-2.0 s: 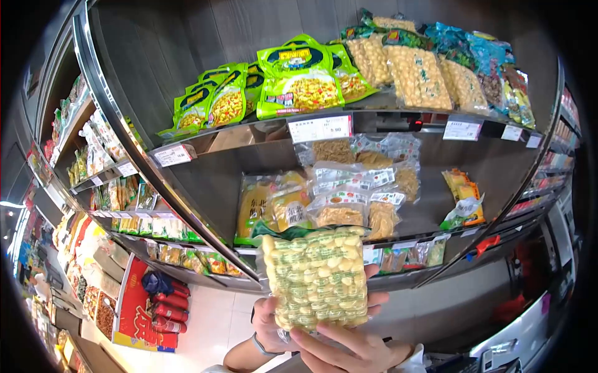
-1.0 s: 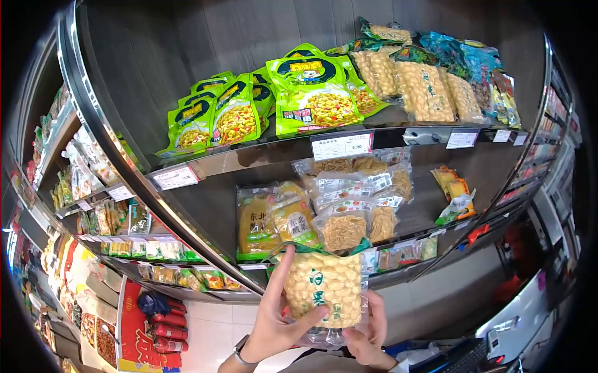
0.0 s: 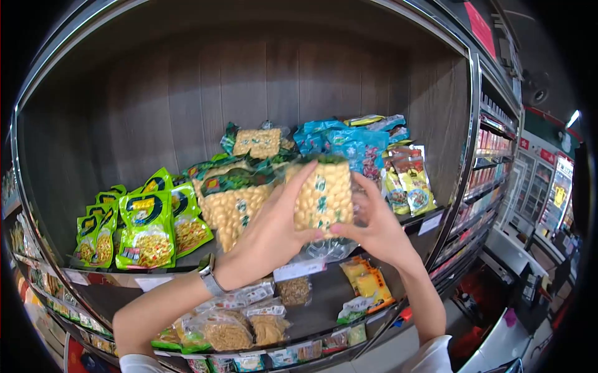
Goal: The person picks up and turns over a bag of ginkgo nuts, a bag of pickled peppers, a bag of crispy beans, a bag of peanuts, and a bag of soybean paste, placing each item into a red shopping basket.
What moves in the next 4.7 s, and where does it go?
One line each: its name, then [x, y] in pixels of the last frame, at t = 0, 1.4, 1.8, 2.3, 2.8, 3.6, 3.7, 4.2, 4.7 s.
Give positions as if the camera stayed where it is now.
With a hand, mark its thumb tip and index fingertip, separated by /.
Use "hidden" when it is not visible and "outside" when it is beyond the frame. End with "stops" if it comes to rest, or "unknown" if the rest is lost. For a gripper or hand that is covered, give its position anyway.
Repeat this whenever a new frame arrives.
vacuum-packed bag of ginkgo nuts: [320, 200] [318, 189] [323, 213] [319, 207] [312, 208] [266, 225] [266, 225] hidden hidden
left hand: [319, 239]/[312, 167] [316, 198]/[305, 161] [318, 229]/[307, 188] [308, 232]/[304, 194] [295, 237]/[297, 194] unknown
right hand: [334, 230]/[355, 174] [350, 217]/[340, 177] [352, 237]/[344, 201] [343, 228]/[339, 196] [332, 228]/[332, 201] unknown

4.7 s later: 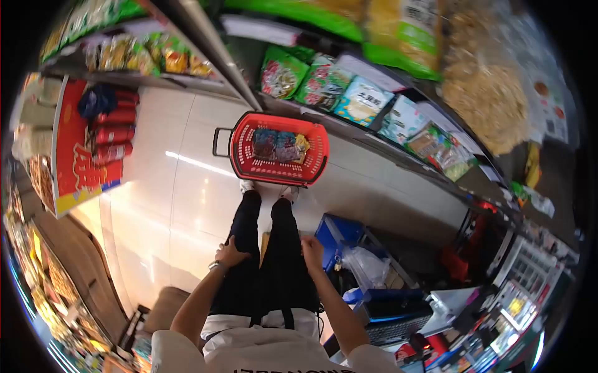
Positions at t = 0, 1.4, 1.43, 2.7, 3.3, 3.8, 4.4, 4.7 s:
teal bag of peanuts: [264, 144] [266, 152] [266, 152] [98, 314] hidden hidden outside outside
left hand: [250, 256]/[231, 236] [225, 225]/[211, 220] [225, 225]/[211, 220] [97, 310]/[105, 288] [77, 366]/[74, 340] [76, 367]/[77, 343] [84, 369]/[99, 360] outside
right hand: [303, 240]/[302, 238] [268, 156]/[274, 157] [268, 156]/[273, 157] [175, 334]/[178, 332] outside outside outside outside

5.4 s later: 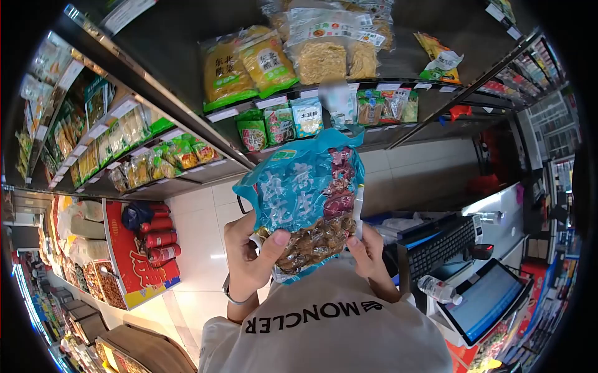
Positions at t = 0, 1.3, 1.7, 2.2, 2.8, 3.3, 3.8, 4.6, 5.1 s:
teal bag of peanuts: [304, 203] [396, 63] [476, 58] hidden hidden hidden hidden hidden hidden
left hand: [282, 232]/[280, 213] [391, 91]/[358, 63] [468, 77]/[455, 10] unknown
right hand: [348, 240]/[338, 229] [423, 117]/[425, 109] [473, 103]/[475, 104] unknown

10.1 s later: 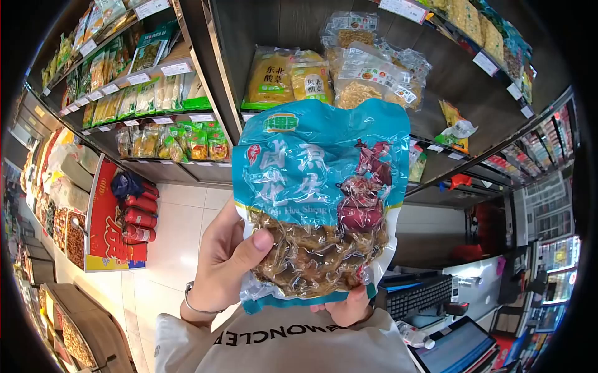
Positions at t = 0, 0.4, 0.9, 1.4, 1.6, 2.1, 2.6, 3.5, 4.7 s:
teal bag of peanuts: [318, 203] [340, 190] [258, 223] [284, 215] [269, 223] [316, 200] [231, 169] [86, 216] [143, 178]
left hand: [269, 239]/[272, 185] [266, 232]/[239, 151] [271, 190]/[316, 160] [296, 192]/[330, 167] [270, 213]/[287, 187] [276, 228]/[257, 175] [188, 208]/[198, 178] unknown
right hand: [356, 291]/[310, 265] [308, 273]/[333, 247] [290, 293]/[269, 289] [294, 291]/[289, 284] [293, 300]/[329, 244] [319, 266]/[309, 236] [268, 241]/[245, 223] [110, 270]/[104, 244] [165, 261]/[149, 221]

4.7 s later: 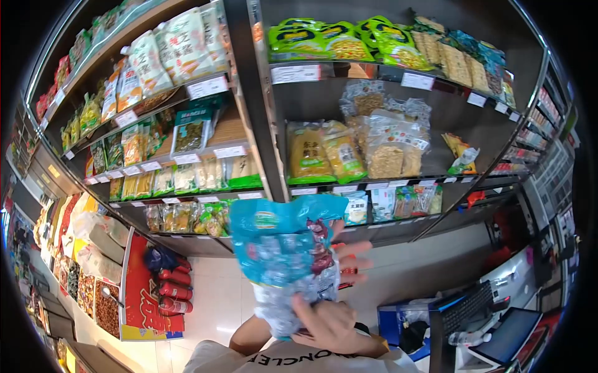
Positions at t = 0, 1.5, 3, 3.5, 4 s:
teal bag of peanuts: [288, 261] [474, 143] [501, 78] [502, 78] hidden
left hand: [299, 241]/[336, 220] [465, 167]/[449, 125] [502, 91]/[493, 75] [463, 186]/[460, 183] [347, 250]/[349, 250]
right hand: [299, 324]/[299, 294] [471, 180]/[476, 166] [505, 97]/[508, 88] [501, 150]/[502, 146] [392, 272]/[389, 270]

